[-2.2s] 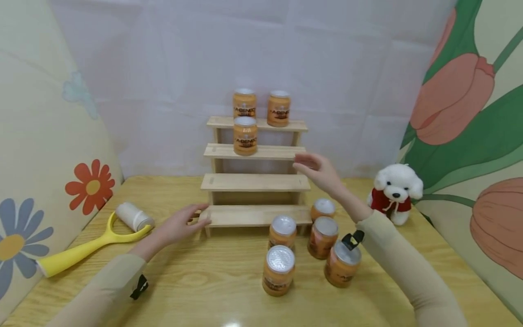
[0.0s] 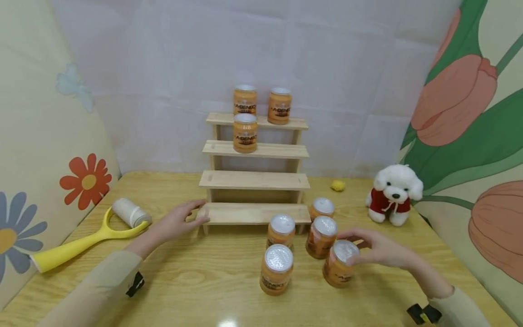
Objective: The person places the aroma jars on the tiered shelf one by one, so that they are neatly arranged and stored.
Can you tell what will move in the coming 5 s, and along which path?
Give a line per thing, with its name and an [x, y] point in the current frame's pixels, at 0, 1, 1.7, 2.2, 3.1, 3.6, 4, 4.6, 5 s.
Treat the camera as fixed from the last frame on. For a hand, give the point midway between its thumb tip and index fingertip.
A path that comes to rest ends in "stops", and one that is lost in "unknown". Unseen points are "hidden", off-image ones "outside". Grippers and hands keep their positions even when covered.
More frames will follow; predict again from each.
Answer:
orange aroma jar: [341, 263] [341, 258] [342, 261] [341, 241] [326, 208] [315, 192] [307, 177] [298, 153] [291, 145]
right hand: [323, 245] [322, 250] [324, 251] [324, 229] [310, 198] [299, 181] [292, 167] [282, 143] [276, 133]

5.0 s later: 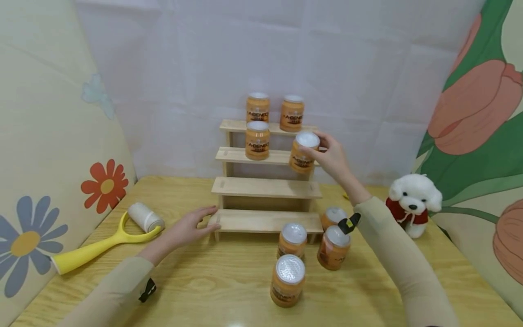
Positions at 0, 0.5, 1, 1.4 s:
orange aroma jar: [304, 153] [298, 150] [295, 146] [293, 145]
right hand: [288, 140] [281, 138] stops

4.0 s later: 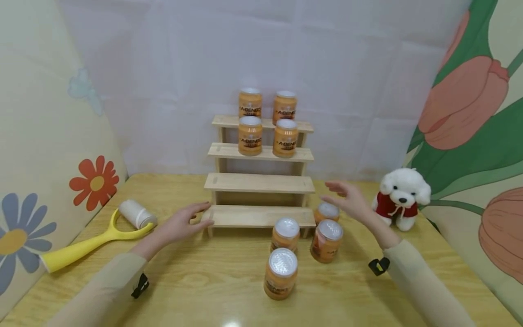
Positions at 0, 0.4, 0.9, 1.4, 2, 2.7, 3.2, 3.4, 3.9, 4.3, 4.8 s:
orange aroma jar: [327, 213] [327, 213] [327, 212] [329, 212] [328, 211] [333, 205] [326, 198] [319, 195] [298, 185] [277, 180] [260, 177]
right hand: [305, 189] [307, 202] [309, 202] [311, 201] [308, 206] [317, 194] [309, 185] [303, 181] [281, 170] [259, 168] [242, 165]

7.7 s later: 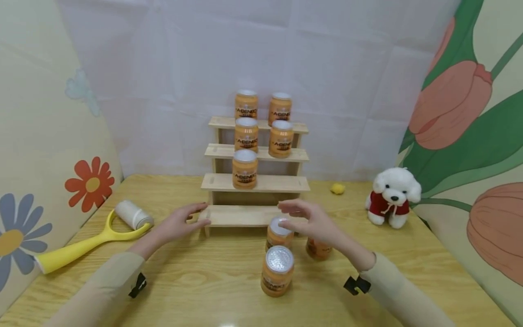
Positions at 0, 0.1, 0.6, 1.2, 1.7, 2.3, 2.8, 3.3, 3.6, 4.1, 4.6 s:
orange aroma jar: [278, 271] [278, 271] [277, 271] [272, 267] [272, 266] [272, 267] [278, 243] [284, 214] [288, 199] [288, 183] [283, 176]
right hand: [262, 213] [263, 219] [259, 248] [255, 250] [251, 255] [253, 254] [260, 229] [268, 199] [271, 184] [270, 170] [266, 164]

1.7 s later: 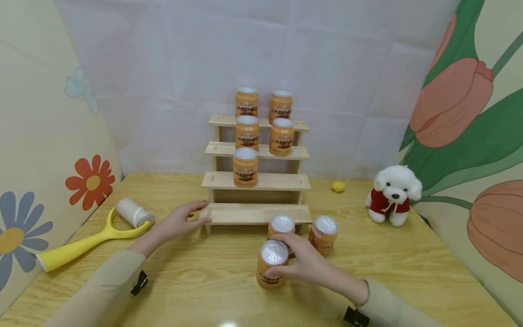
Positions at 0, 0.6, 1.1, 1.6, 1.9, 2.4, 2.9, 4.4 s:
orange aroma jar: [273, 264] [273, 264] [279, 241] [285, 212] [289, 197] [288, 181] [284, 174] [281, 169]
right hand: [252, 253] [254, 252] [261, 227] [269, 197] [272, 182] [270, 168] [266, 163] [266, 157]

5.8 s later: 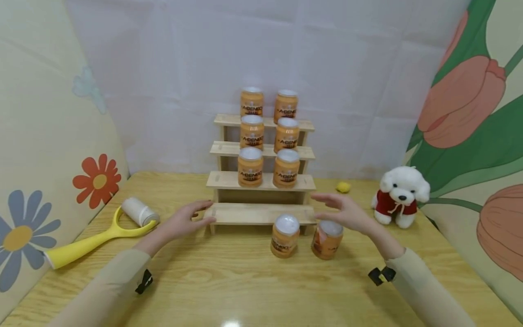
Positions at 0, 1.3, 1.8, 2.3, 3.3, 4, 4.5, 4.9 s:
orange aroma jar: [327, 239] [321, 240] [321, 240] [320, 240] [321, 229] [290, 207] [267, 200] [257, 202]
right hand: [295, 204] [303, 227] [304, 227] [301, 229] [301, 219] [271, 198] [251, 189] [239, 192]

